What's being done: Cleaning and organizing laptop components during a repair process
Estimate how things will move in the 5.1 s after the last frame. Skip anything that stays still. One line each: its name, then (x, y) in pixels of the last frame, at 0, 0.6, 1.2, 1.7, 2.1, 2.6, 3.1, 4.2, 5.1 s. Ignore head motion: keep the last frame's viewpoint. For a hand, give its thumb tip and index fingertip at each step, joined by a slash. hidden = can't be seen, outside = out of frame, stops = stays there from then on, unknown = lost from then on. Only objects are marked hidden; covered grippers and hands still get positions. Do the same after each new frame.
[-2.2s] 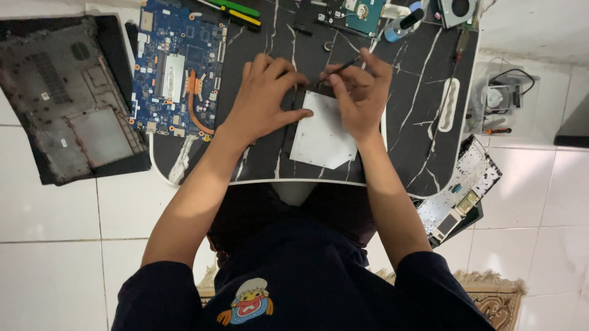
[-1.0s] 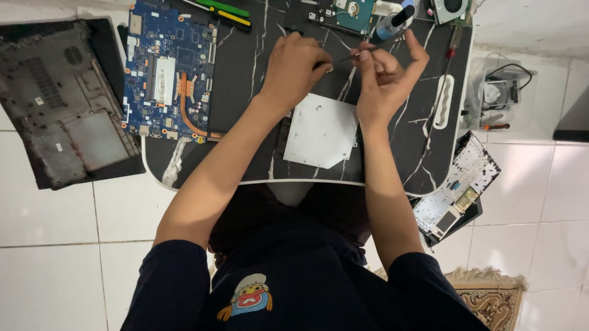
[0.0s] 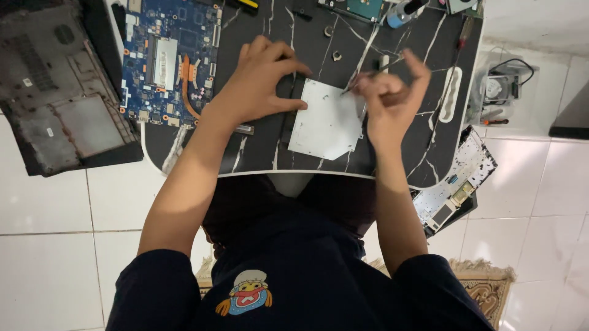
thin black precision screwdriver: (371, 74) (337, 123) (385, 130) (384, 135) (379, 143) (382, 150) (380, 152) (377, 160) (371, 156)
right hand: (364, 81)/(403, 53) (328, 134)/(360, 111) (379, 133)/(410, 114) (376, 141)/(407, 123) (368, 149)/(399, 137) (372, 153)/(403, 148) (369, 156)/(400, 149) (366, 160)/(387, 160) (358, 159)/(384, 155)

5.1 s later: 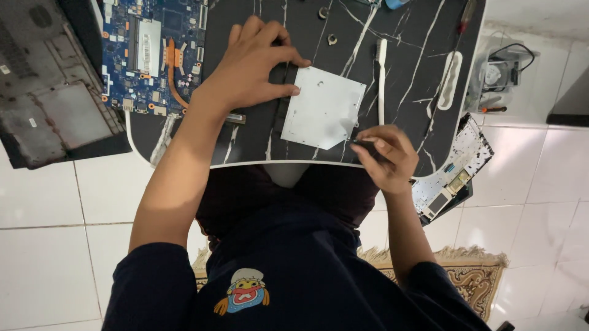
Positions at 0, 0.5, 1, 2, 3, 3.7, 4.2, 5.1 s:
thin black precision screwdriver: (366, 143) (370, 142) (367, 141) (369, 139) (368, 137) (370, 139) (387, 128) (358, 25)
right hand: (353, 146)/(379, 141) (357, 141)/(382, 141) (364, 147)/(376, 140) (365, 145)/(389, 132) (363, 141)/(387, 132) (365, 143)/(390, 136) (380, 133)/(416, 122) (343, 33)/(366, 5)

